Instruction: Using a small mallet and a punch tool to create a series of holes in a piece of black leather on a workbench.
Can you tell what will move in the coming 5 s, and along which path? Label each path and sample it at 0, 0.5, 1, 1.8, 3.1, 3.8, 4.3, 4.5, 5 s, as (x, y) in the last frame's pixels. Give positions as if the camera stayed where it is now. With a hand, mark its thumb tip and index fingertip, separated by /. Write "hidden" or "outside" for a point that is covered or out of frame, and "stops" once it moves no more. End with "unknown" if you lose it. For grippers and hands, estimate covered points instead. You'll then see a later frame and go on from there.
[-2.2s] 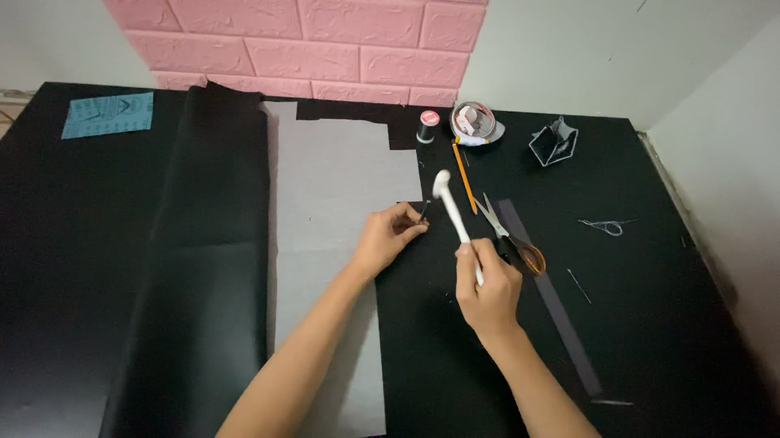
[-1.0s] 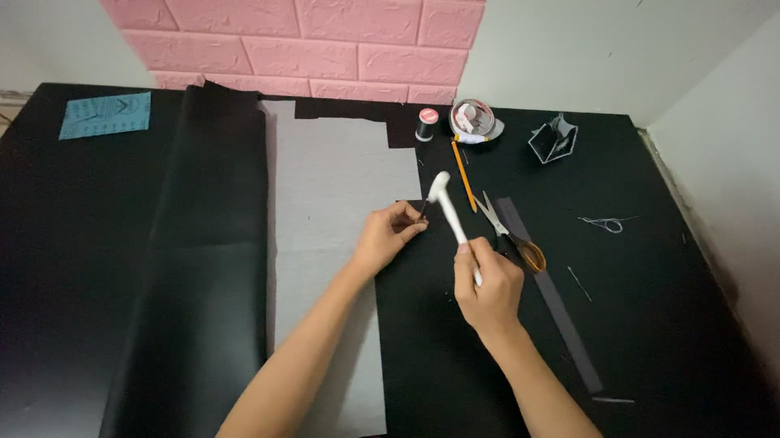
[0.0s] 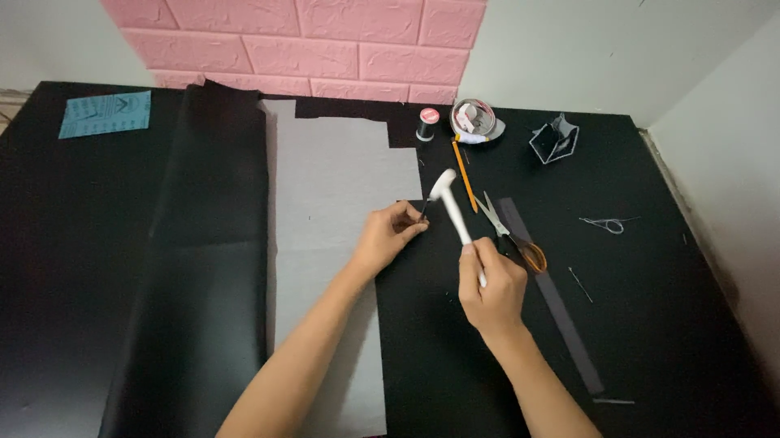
small white mallet: (457, 220) (493, 233) (476, 260) (477, 263) (460, 236) stops
thin dark metal punch: (424, 211) (431, 218) (449, 238) (456, 237) (433, 215) stops
small black leather piece: (416, 220) (418, 228) (431, 250) (423, 235) (411, 227) stops
left hand: (426, 225)/(422, 219) (433, 235)/(427, 229) (444, 254)/(441, 250) (437, 245)/(441, 235) (411, 232)/(411, 223) (410, 232)/(410, 222) (411, 233)/(411, 223) (411, 231)/(412, 222) (439, 218)/(440, 204)
right hand: (471, 243)/(463, 265) (501, 228)/(495, 229) (446, 240)/(455, 247) (444, 239)/(456, 253) (422, 221)/(437, 228) (418, 222)/(435, 231) (418, 221)/(433, 229) (423, 221)/(436, 232) (439, 226)/(439, 221)

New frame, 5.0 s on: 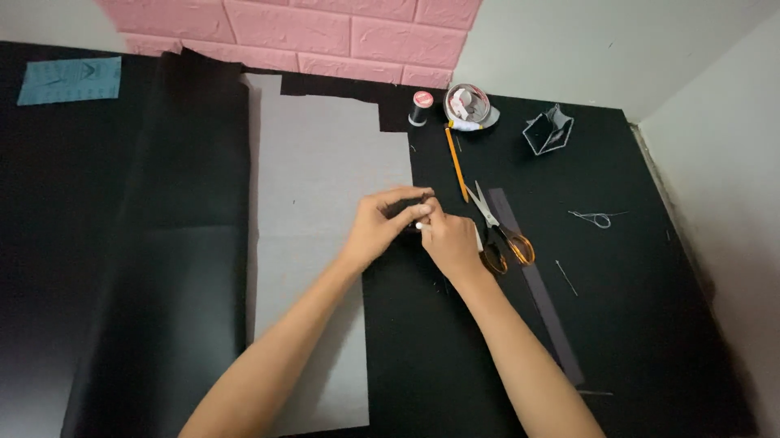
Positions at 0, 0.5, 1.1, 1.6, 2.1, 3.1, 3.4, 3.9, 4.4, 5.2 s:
small white mallet: (450, 230) (482, 248) (472, 201) (468, 195) (469, 197) (444, 208) (448, 212) (454, 213) stops
thin dark metal punch: (425, 206) (420, 209) (412, 198) (406, 195) (409, 199) stops
left hand: (431, 206)/(431, 192) (428, 207)/(428, 197) (417, 225)/(413, 214) (409, 216)/(403, 209) (410, 219)/(406, 212) stops
right hand: (429, 215)/(430, 209) (477, 223)/(459, 232) (501, 203)/(496, 212) (491, 213)/(463, 218) (465, 222)/(454, 221) (452, 239)/(448, 248) (460, 237)/(454, 251) (471, 243)/(455, 260) (467, 240)/(453, 264) (473, 239)/(458, 265)

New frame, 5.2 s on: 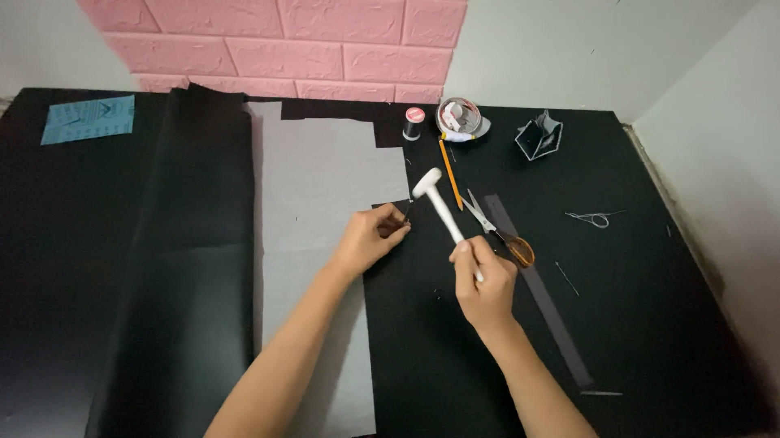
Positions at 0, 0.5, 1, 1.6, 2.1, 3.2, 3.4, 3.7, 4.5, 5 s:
right hand: (465, 243)/(453, 268) (470, 237)/(459, 269) (470, 237)/(458, 272) (477, 231)/(457, 270) (484, 229)/(459, 264) (492, 229)/(469, 267) (488, 229)/(470, 260) (480, 227)/(464, 259) (480, 229)/(464, 258) (472, 229)/(459, 260)

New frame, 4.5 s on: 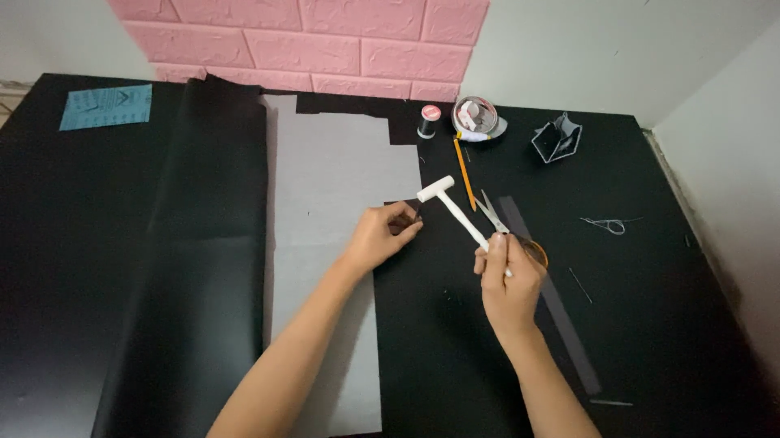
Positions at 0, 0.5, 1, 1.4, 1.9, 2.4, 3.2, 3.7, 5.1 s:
small white mallet: (464, 221) (459, 226) (460, 224) (465, 219) (466, 217) (450, 228) (463, 227) stops
left hand: (421, 226)/(417, 221) (421, 227)/(418, 223) (420, 226)/(419, 221) (422, 225)/(419, 220) (421, 226)/(419, 222) (420, 227)/(417, 220) (418, 226)/(417, 217) (406, 217)/(417, 216) (412, 227)/(416, 218)
right hand: (497, 232)/(479, 260) (488, 231)/(473, 262) (494, 232)/(474, 262) (496, 234)/(477, 263) (496, 237)/(480, 278) (490, 234)/(483, 276) (471, 236)/(492, 249) (413, 209)/(422, 229) (418, 210)/(421, 219)

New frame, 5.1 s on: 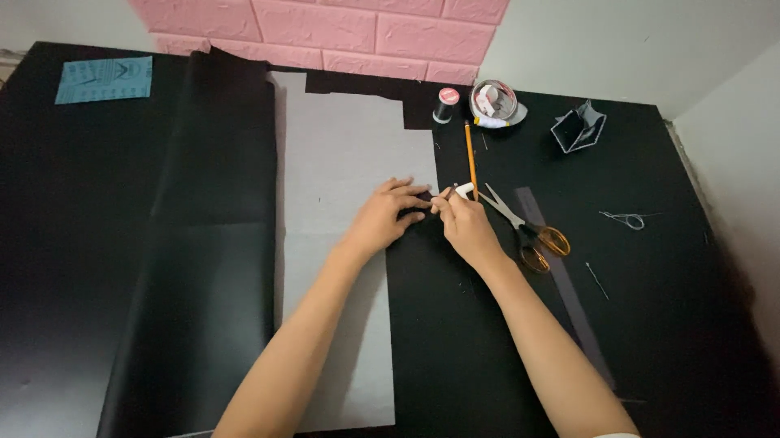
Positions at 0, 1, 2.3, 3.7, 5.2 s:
small white mallet: (480, 218) (480, 218) (480, 218) (493, 195) (477, 208)
left hand: (426, 216)/(430, 206) (422, 198)/(434, 193) (447, 201)/(451, 193) (438, 210)/(431, 208) (439, 216)/(435, 209)
right hand: (433, 199)/(435, 208) (427, 202)/(444, 221) (443, 215)/(443, 214) (502, 238)/(495, 234) (491, 244)/(488, 254)

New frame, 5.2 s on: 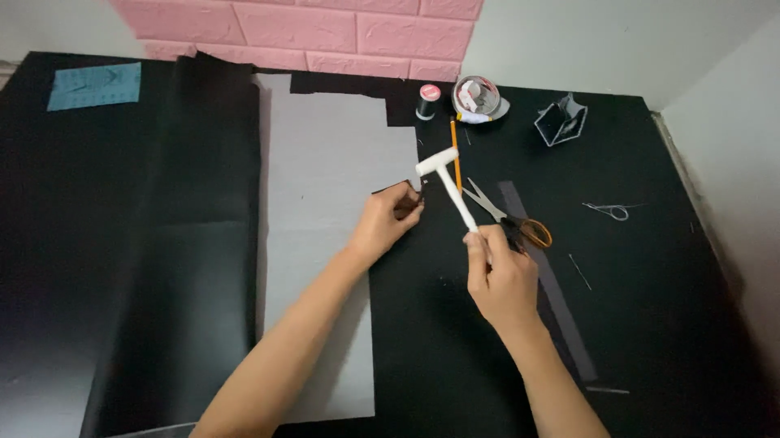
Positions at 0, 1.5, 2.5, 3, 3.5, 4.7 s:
small white mallet: (457, 201) (464, 200) (459, 207) (470, 190) (459, 213) (451, 205)
thin dark metal punch: (422, 191) (423, 191) (421, 192) (422, 189) (432, 205) (430, 216)
small black leather piece: (405, 203) (405, 202) (405, 203) (404, 202) (413, 213) (412, 219)
left hand: (423, 210)/(419, 203) (423, 209)/(419, 201) (424, 209)/(419, 204) (424, 205)/(418, 203) (429, 222)/(428, 216) (423, 224)/(427, 215)
right hand: (468, 235)/(466, 245) (488, 232)/(475, 252) (478, 234)/(473, 243) (487, 225)/(480, 231) (468, 230)/(480, 233) (419, 214)/(429, 224)

